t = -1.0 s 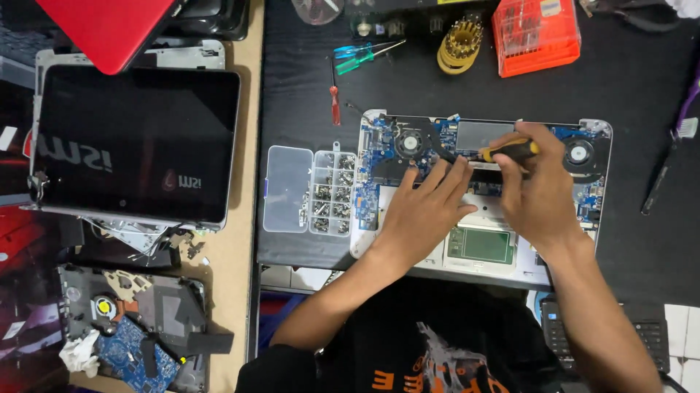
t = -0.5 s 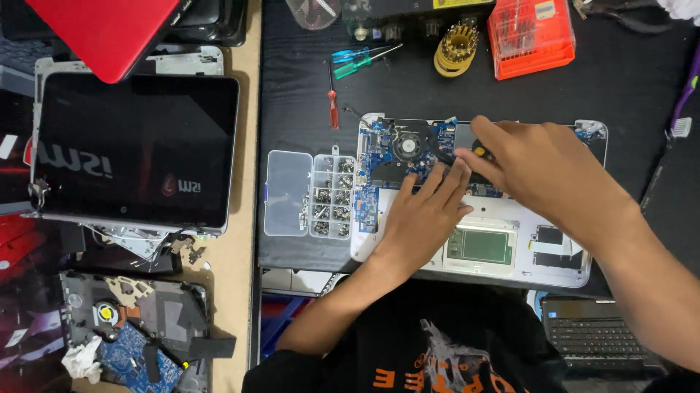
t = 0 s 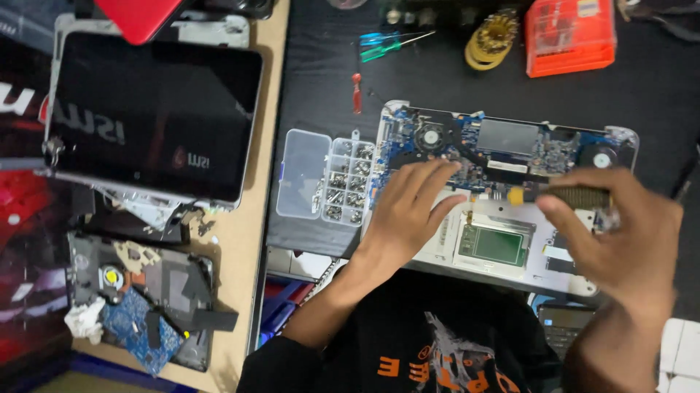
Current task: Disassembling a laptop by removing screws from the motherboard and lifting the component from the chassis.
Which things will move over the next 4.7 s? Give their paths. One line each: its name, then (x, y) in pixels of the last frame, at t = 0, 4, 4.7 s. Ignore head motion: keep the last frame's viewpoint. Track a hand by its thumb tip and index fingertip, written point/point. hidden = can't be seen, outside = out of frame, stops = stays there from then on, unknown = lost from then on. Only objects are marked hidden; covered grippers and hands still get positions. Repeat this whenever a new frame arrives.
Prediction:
black and yellow screwdriver: (552, 196) hidden (493, 249)
left hand: (465, 198)/(457, 166) (345, 248)/(342, 257) (339, 246)/(343, 236)
right hand: (540, 206)/(561, 180) (692, 317)/(650, 310) (499, 265)/(495, 233)

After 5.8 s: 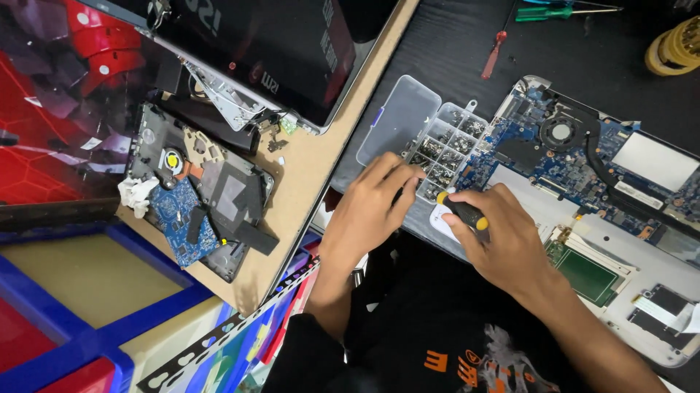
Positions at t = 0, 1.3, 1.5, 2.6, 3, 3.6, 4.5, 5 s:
black and yellow screwdriver: (459, 209) (500, 222) (533, 231) outside outside outside outside outside
left hand: (418, 178)/(417, 186) (447, 204)/(450, 197) (455, 212)/(462, 202) (680, 247)/(678, 248) outside (584, 179)/(613, 189) (579, 180)/(611, 184) (585, 180)/(616, 187)
right hand: (447, 212)/(454, 197) (496, 225)/(493, 211) (539, 245)/(535, 221) outside outside outside (685, 191)/(695, 176) (670, 194)/(695, 178)

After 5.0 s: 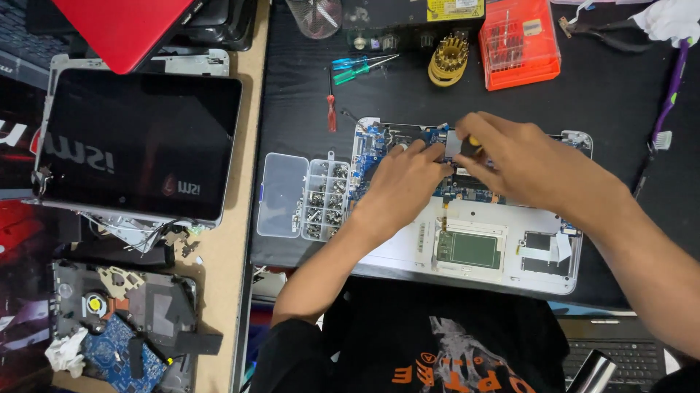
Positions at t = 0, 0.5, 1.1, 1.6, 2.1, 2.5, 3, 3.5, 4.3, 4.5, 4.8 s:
black and yellow screwdriver: (468, 147) hidden hidden hidden hidden hidden (482, 151) (515, 145) (500, 156) (496, 157) (491, 158)
left hand: (424, 175)/(447, 170) (418, 177)/(446, 174) (422, 175)/(448, 170) (416, 177)/(448, 171) (412, 178)/(446, 176) (415, 177)/(448, 173) (424, 170)/(447, 171) (448, 158)/(460, 155) (430, 153)/(444, 159) (438, 163)/(449, 163) (452, 160)/(458, 155)
right hand: (459, 166)/(466, 150) (492, 171)/(454, 148) (489, 168)/(470, 148) (501, 178)/(471, 147) (525, 163)/(460, 160) (507, 166)/(475, 157) (496, 159)/(486, 151) (527, 136)/(517, 135) (514, 145)/(507, 144) (512, 145)/(503, 145) (505, 144)/(500, 146)

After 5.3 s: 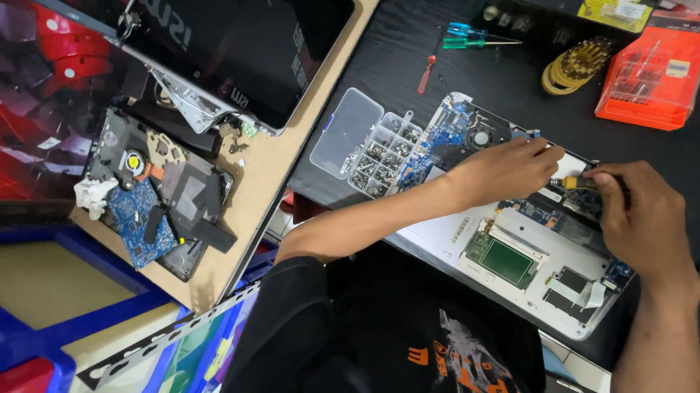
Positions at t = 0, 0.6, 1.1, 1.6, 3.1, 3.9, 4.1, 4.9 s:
black and yellow screwdriver: (577, 182) (584, 184) (658, 158) (659, 162) (413, 162) (377, 161) (382, 162) (406, 170)
left hand: (541, 164)/(539, 169) (523, 158)/(534, 145) (516, 126)/(546, 129) (573, 112)/(582, 111) (339, 161)/(343, 158) (338, 159)/(341, 159) (338, 160)/(341, 160) (359, 159)/(358, 149)
right hand: (603, 173)/(592, 174) (613, 175)/(597, 174) (695, 154)/(675, 155) (694, 158)/(675, 158) (408, 168)/(431, 148) (371, 165)/(380, 151) (374, 164)/(385, 151) (402, 175)/(410, 162)

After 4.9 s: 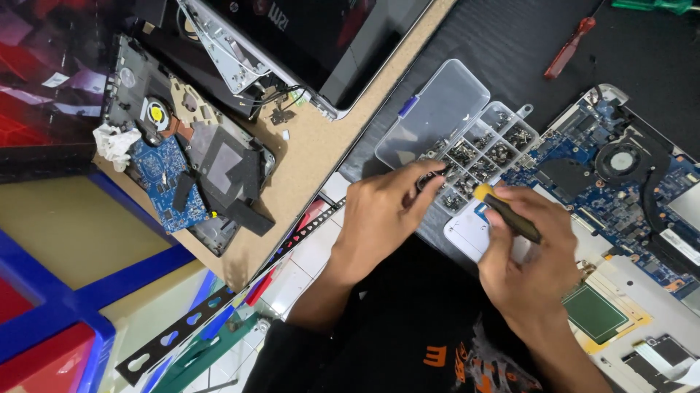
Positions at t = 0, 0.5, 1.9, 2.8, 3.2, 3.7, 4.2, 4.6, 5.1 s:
black and yellow screwdriver: (503, 210) (473, 197) (677, 354) outside outside outside outside outside outside
left hand: (442, 183)/(442, 167) (429, 179)/(426, 173) (550, 281)/(573, 273) (656, 354)/outside outside (688, 275)/outside (658, 273)/(690, 248) stops
right hand: (494, 214)/(512, 202) (462, 194)/(481, 185) outside outside outside outside outside outside outside

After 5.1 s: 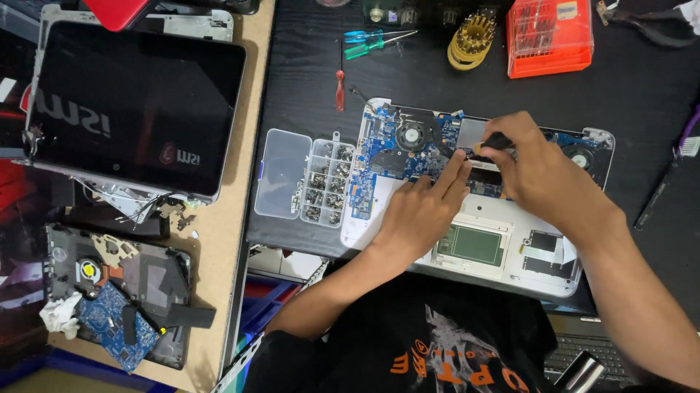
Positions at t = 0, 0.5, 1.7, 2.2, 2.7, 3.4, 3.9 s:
black and yellow screwdriver: (490, 144) (489, 145) (507, 161) (439, 191) (340, 194) (323, 205) (329, 198)
left hand: (465, 189)/(465, 163) (465, 191)/(464, 163) (451, 190)/(439, 163) (328, 211)/(337, 207) (295, 201)/(285, 183) (283, 222)/(286, 213) (304, 224)/(300, 212)
right hand: (491, 154)/(490, 134) (492, 153)/(486, 135) (497, 167)/(508, 147) (443, 192)/(441, 184) (339, 195)/(351, 178) (320, 209)/(324, 196) (330, 203)/(333, 188)

